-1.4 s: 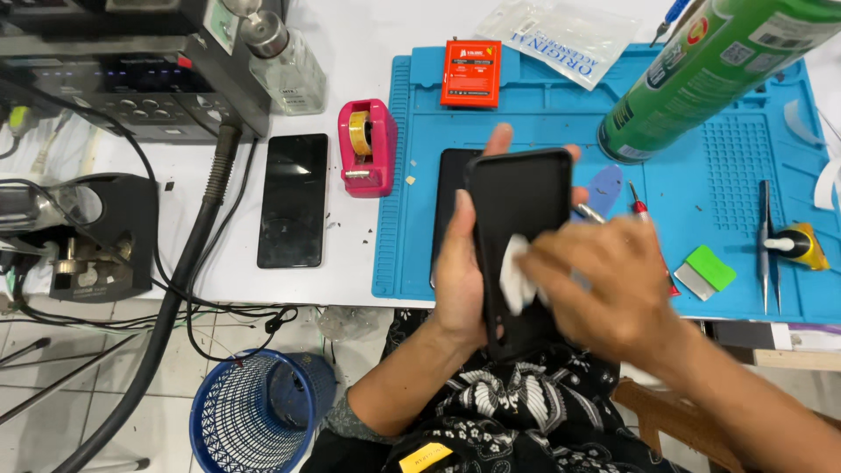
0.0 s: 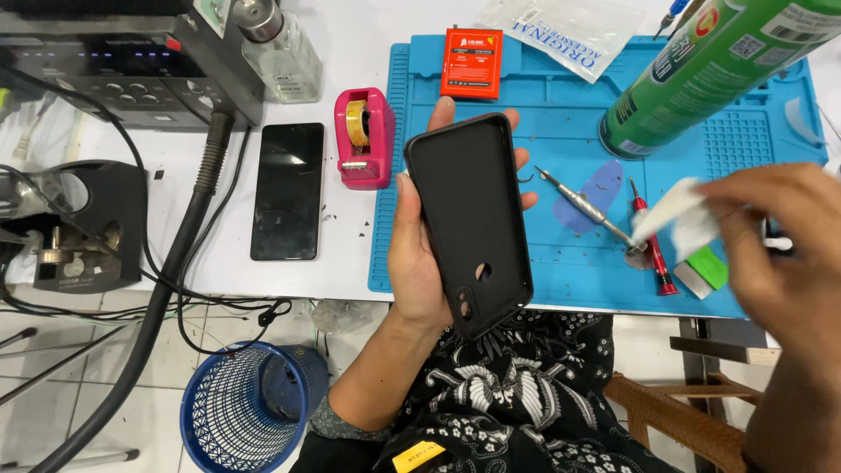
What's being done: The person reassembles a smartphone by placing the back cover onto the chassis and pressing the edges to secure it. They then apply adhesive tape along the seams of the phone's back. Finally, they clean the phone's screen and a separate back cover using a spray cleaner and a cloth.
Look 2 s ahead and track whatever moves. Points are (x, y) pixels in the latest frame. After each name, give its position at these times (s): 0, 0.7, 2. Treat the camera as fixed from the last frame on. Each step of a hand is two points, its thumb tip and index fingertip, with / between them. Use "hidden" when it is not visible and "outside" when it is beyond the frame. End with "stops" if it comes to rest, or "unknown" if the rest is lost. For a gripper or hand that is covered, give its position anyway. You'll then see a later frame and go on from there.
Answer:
black phone case: (470, 223) (541, 194) (555, 231)
white cleaning cloth: (679, 218) (729, 181) (729, 181)
black smartphone: (459, 181) (459, 181) (504, 194)
left hand: (404, 182)/(452, 111) (558, 291)/(476, 261) (506, 259)/(465, 178)
right hand: (718, 220)/(696, 208) (707, 184)/(563, 156) (624, 190)/(527, 190)

